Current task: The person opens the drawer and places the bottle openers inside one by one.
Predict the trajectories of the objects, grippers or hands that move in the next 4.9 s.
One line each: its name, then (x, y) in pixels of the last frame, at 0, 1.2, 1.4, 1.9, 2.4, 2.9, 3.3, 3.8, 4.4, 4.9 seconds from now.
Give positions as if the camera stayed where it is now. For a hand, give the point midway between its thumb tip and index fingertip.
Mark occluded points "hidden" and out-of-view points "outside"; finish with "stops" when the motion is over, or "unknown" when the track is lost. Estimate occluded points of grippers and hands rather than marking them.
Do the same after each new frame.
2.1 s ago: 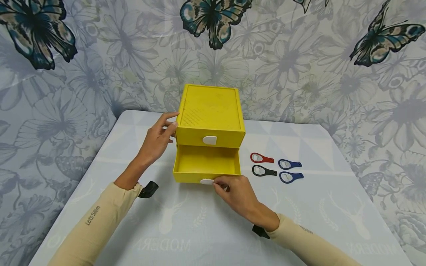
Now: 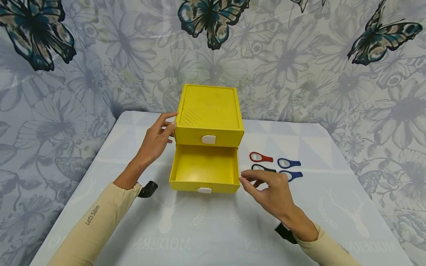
black bottle opener: (262, 168) (262, 169) (262, 169) (261, 170) (261, 170) (261, 167) (260, 161) (253, 161) (244, 161) (228, 163)
right hand: (241, 180) (260, 169) (260, 172) (259, 176) (259, 176) (259, 171) (256, 165) (249, 165) (240, 167) (225, 169)

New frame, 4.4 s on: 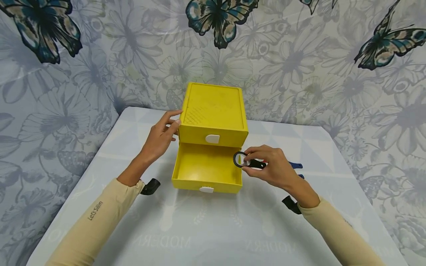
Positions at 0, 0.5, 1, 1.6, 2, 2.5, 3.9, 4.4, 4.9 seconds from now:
black bottle opener: (249, 162) (233, 163) (214, 162) (196, 164) (193, 163) (192, 171) stops
right hand: (244, 167) (229, 169) (211, 168) (193, 169) (191, 168) (193, 167) (230, 159) (248, 156) (265, 164)

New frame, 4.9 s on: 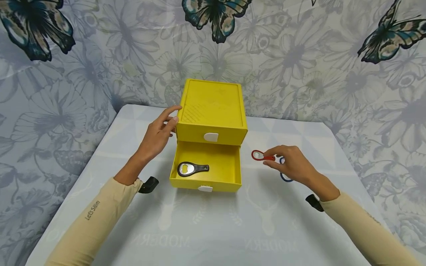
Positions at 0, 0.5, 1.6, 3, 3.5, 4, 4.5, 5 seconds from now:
blue bottle opener: (286, 177) (286, 177) (290, 175) (279, 165) (273, 160) (263, 158) (245, 156) (225, 159)
right hand: (265, 162) (275, 169) (287, 182) (274, 170) (266, 165) (255, 163) (236, 161) (215, 164)

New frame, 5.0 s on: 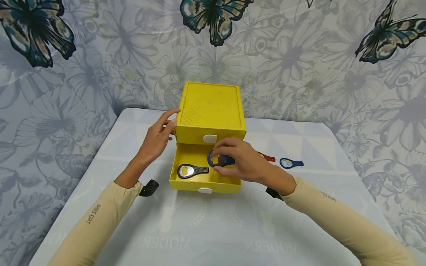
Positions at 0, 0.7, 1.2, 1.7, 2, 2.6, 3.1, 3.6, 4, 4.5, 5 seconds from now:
yellow middle drawer: (206, 177) (206, 177) (206, 177) (206, 177) (206, 177) (206, 177) (206, 176) (205, 170) (206, 160) (207, 154) (208, 151)
right hand: (214, 165) (208, 169) (210, 168) (214, 168) (217, 175) (217, 205) (211, 200) (211, 187) (211, 174) (212, 163) (212, 158)

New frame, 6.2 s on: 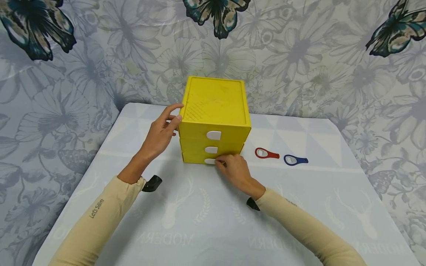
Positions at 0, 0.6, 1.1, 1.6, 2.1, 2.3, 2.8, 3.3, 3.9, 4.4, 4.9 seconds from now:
yellow bottom drawer: (210, 159) (210, 160) (209, 162) (210, 165) (209, 170) (209, 171) (209, 176) (208, 180) stops
right hand: (215, 163) (215, 164) (215, 168) (216, 177) (214, 186) (214, 191) (214, 201) (213, 208) (230, 198) (249, 176) (259, 164)

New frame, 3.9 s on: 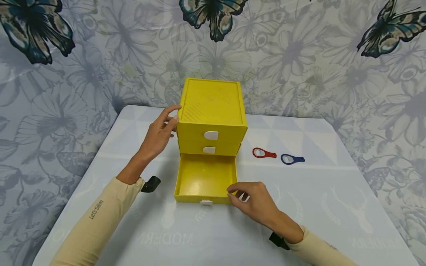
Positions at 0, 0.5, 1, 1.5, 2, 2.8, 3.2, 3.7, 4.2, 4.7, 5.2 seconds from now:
red bottle opener: (264, 154) (264, 154) (264, 154) (262, 153) (262, 153) (261, 157) (257, 161) (251, 165) (233, 173) (214, 176) (196, 182)
right hand: (228, 196) (246, 175) (256, 163) (258, 159) (256, 158) (254, 162) (251, 166) (243, 172) (228, 181) (209, 185) (192, 190)

